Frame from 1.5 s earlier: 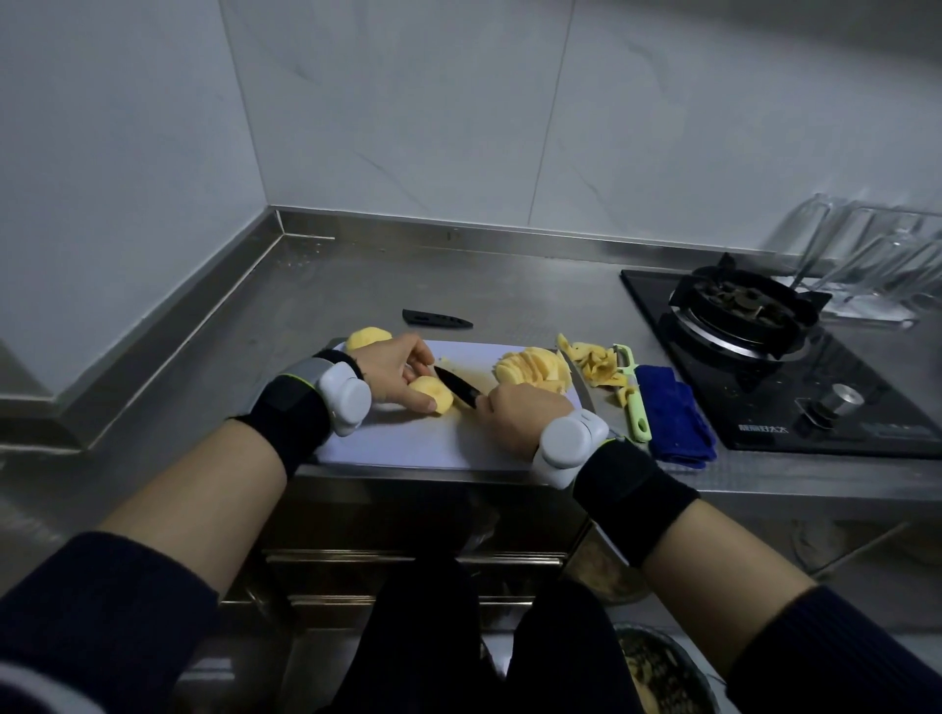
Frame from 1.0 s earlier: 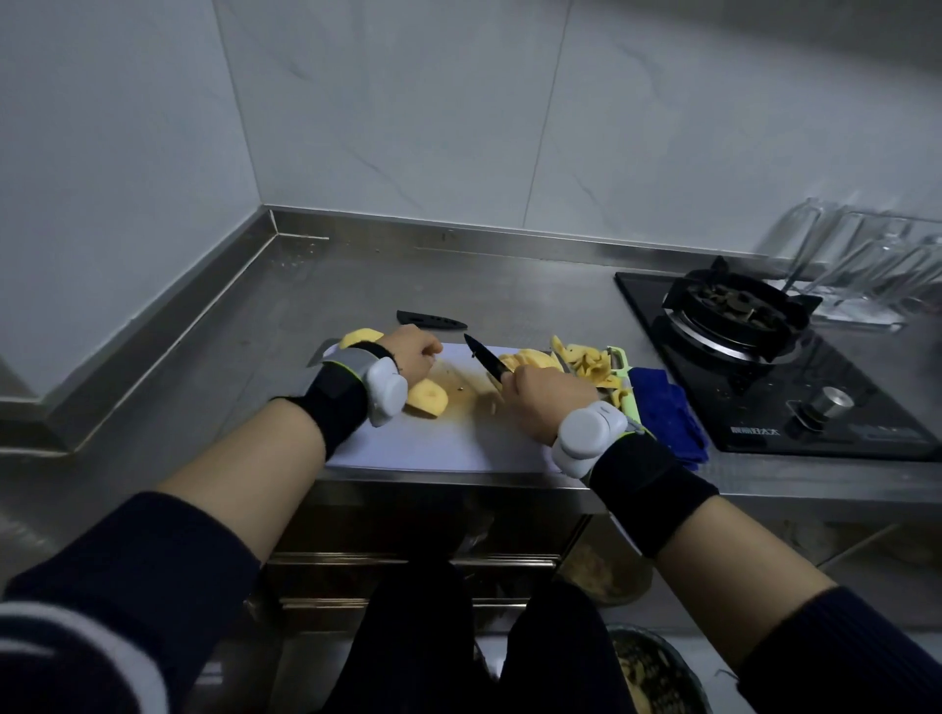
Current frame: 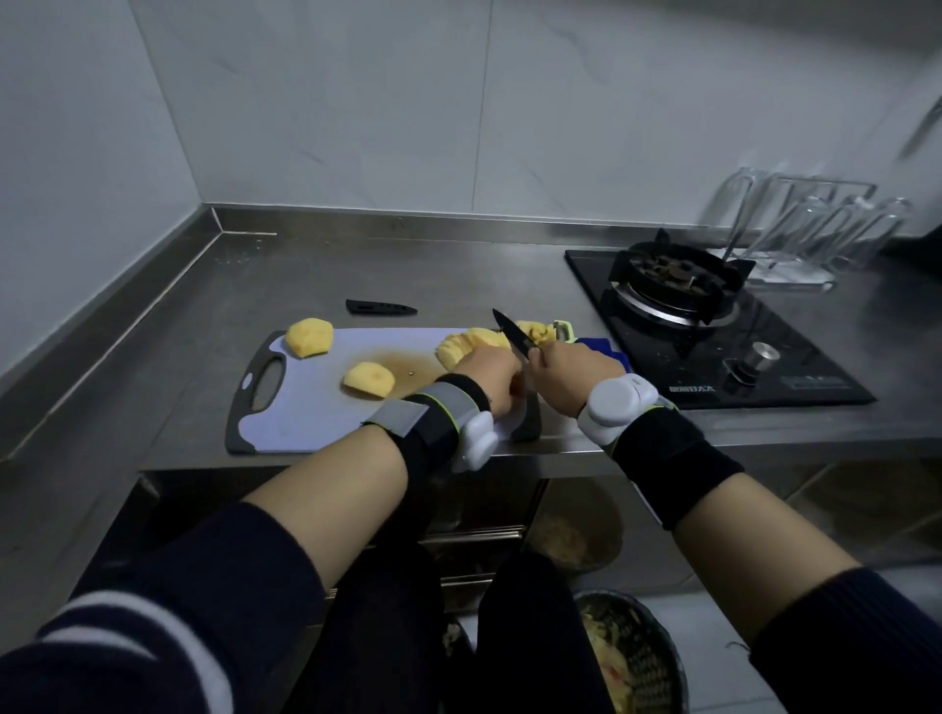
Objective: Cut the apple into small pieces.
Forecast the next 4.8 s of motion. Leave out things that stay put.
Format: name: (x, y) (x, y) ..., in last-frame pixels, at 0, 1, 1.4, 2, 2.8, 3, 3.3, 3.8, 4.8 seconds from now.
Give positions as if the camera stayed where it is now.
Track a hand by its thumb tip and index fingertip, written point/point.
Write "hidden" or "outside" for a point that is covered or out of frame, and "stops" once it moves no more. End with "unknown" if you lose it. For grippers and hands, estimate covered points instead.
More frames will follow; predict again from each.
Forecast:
small black-bladed knife: (517, 336) (433, 381) (439, 395) (522, 405) (478, 386) (423, 390) (449, 343) (470, 308) (499, 321)
peeled apple wedge: (369, 380) (369, 380) (386, 376) (397, 372) (381, 358) (372, 358) (374, 372) hidden hidden
left hand: (509, 392)/(508, 397) (410, 385)/(400, 361) (398, 399)/(391, 371) (408, 392)/(402, 363) (396, 376)/(383, 349) (387, 378)/(374, 350) (381, 395)/(372, 375) (414, 379)/(427, 372) (388, 362)/(394, 359)
right hand: (535, 348)/(547, 380) (454, 389)/(469, 416) (454, 402)/(469, 427) (536, 423)/(552, 439) (503, 393)/(517, 426) (453, 394)/(472, 425) (478, 347)/(485, 350) (492, 332)/(501, 343) (519, 354)/(521, 364)

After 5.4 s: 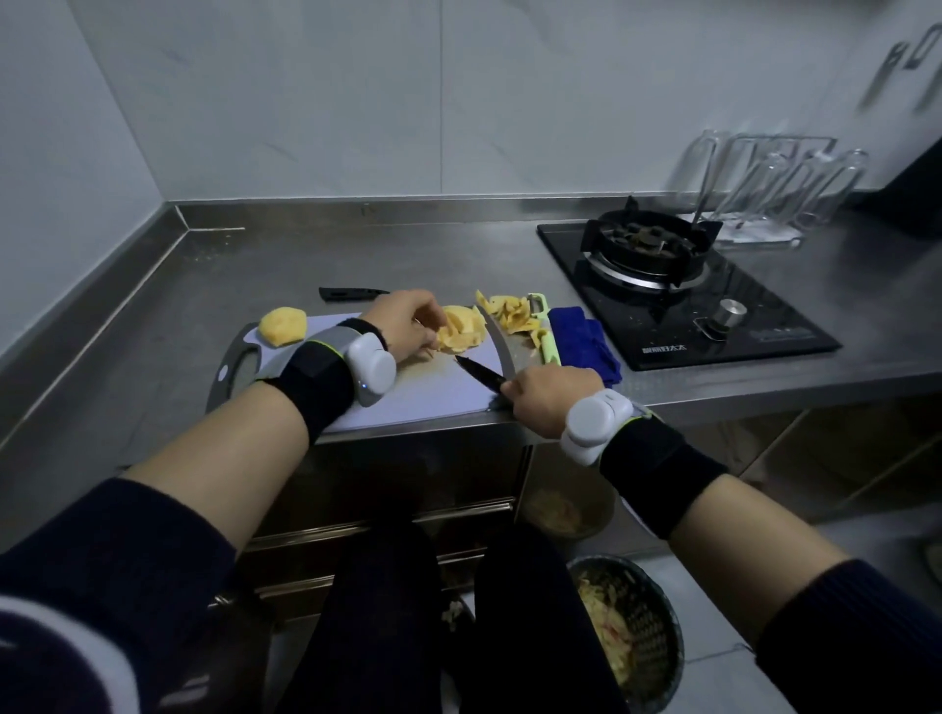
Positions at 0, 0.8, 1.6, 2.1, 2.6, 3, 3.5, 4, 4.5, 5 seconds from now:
small black-bladed knife: (486, 377) (521, 354) (429, 334) (428, 335) (422, 343) (419, 348) (416, 338) (414, 343) (413, 344) (425, 335)
left hand: (427, 336)/(440, 333) (374, 361)/(358, 341) (392, 362)/(376, 328) (402, 358)/(391, 336) (394, 353)/(382, 343) stops
right hand: (509, 388)/(521, 403) (538, 385)/(547, 394) (456, 350)/(461, 346) (449, 351)/(464, 353) (454, 358)/(461, 360) (452, 374)/(454, 370) (449, 365)/(452, 361) (454, 369)/(450, 361) (444, 371)/(446, 361) (448, 362)/(457, 361)

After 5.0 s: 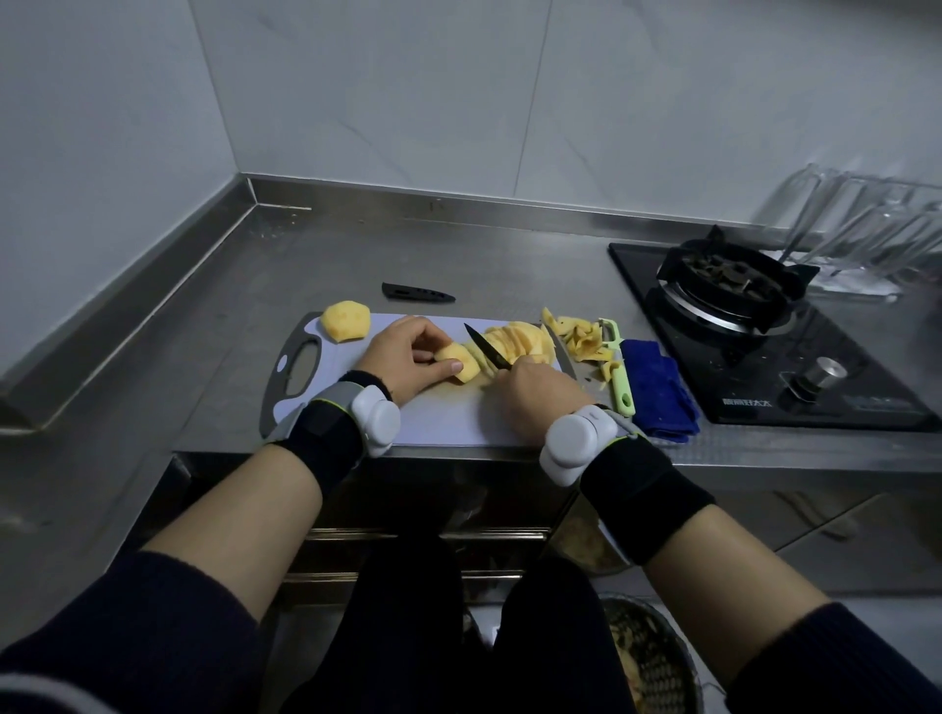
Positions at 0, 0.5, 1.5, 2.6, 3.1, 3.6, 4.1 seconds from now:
small black-bladed knife: (492, 352) (483, 357) (478, 360) (479, 353) (478, 358) (472, 362) (480, 350)

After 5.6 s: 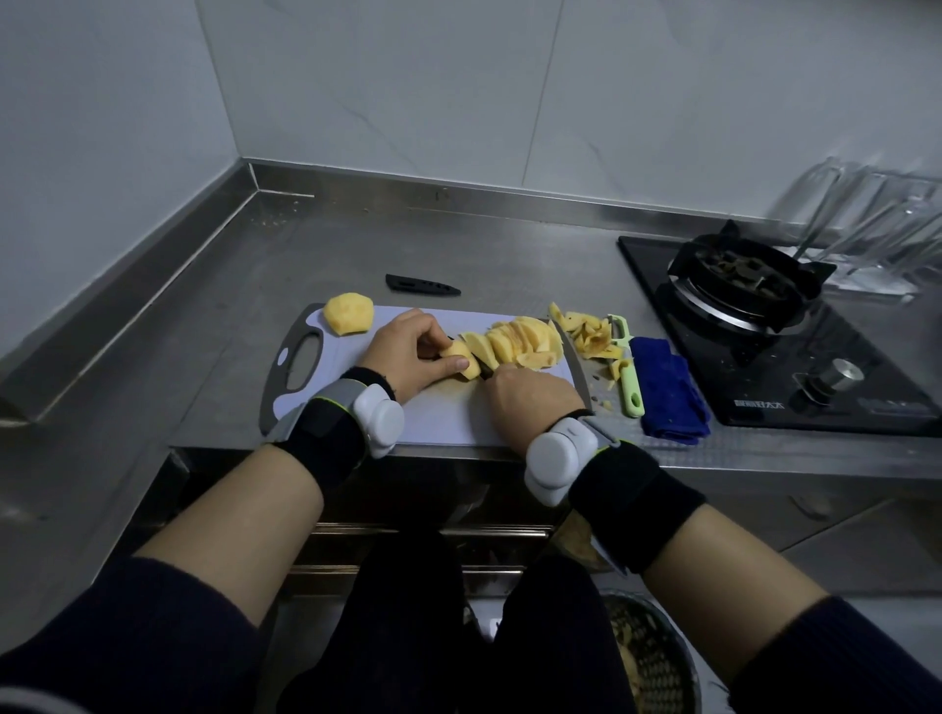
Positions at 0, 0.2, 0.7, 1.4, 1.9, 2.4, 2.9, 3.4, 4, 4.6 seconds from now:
small black-bladed knife: (484, 369) (486, 365) (483, 352) (480, 360) (483, 360) (483, 353) (481, 352) (480, 361) (487, 349) (485, 365)

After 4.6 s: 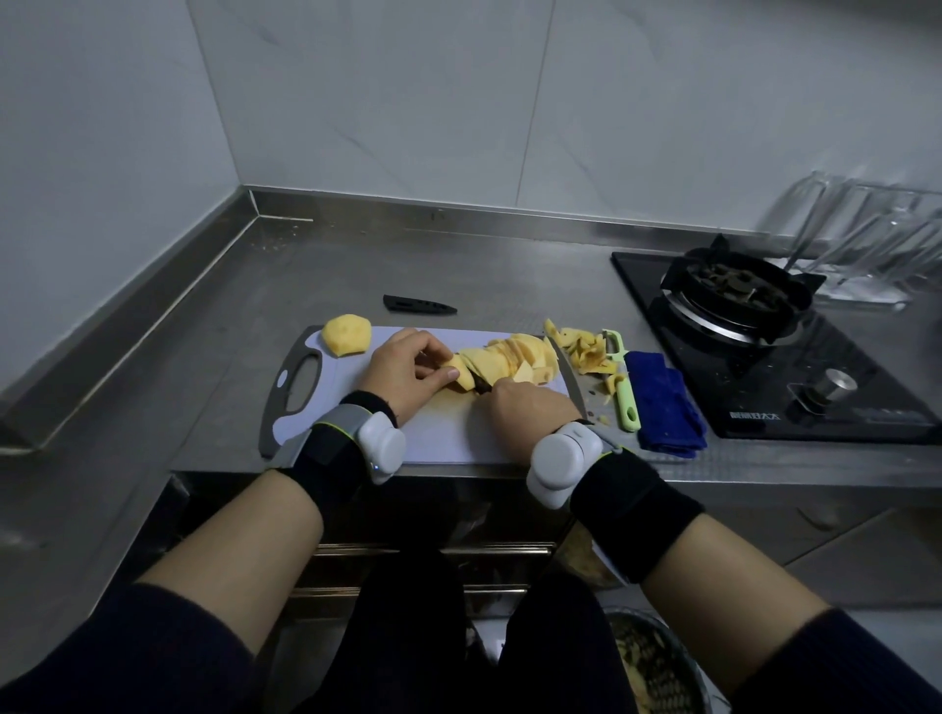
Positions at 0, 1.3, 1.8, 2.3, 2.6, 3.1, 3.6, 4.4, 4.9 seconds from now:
small black-bladed knife: (481, 383) (478, 374) (484, 381) (483, 361) (485, 361) (484, 374) (488, 362) (487, 361) (483, 367)
right hand: (510, 402)/(510, 400) (515, 399)/(514, 396) (508, 404)/(507, 405) (510, 385)/(518, 386) (517, 390)/(519, 383) (512, 395)/(516, 395) (513, 383)/(523, 382) (517, 387)/(521, 385) (516, 391)/(519, 390)

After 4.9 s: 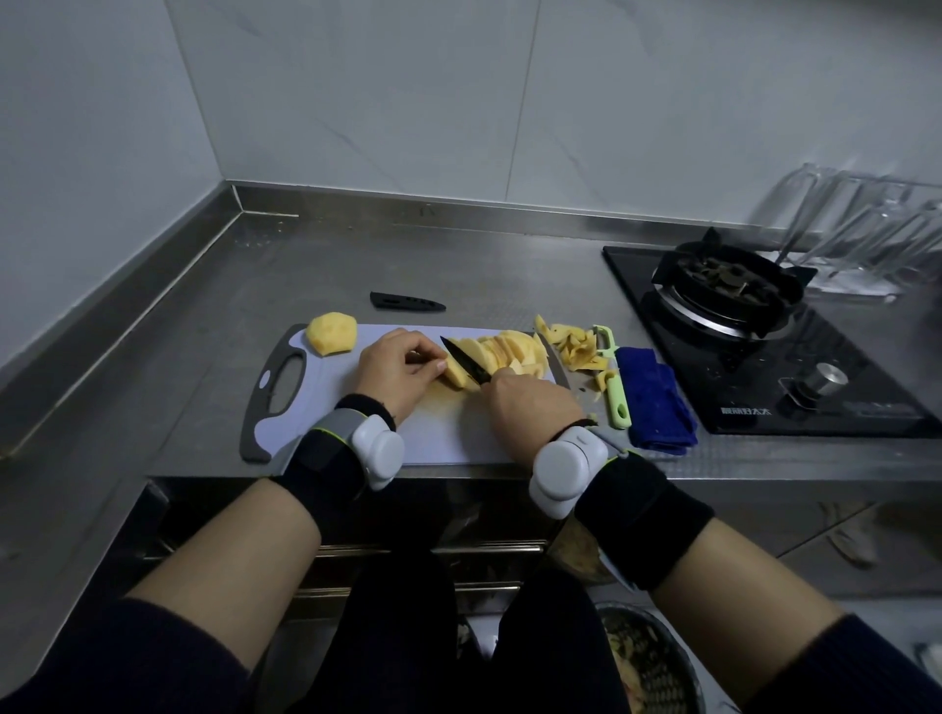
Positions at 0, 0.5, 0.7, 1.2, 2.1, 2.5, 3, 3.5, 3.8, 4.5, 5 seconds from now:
right hand: (505, 389)/(509, 389) (496, 396)/(497, 396) (498, 395)/(502, 396) (496, 379)/(508, 383) (504, 399)/(505, 390) (497, 404)/(498, 406) (492, 378)/(508, 382) (491, 383)/(505, 386) (497, 393)/(507, 388) (501, 398)/(503, 394) (499, 408)/(499, 408)

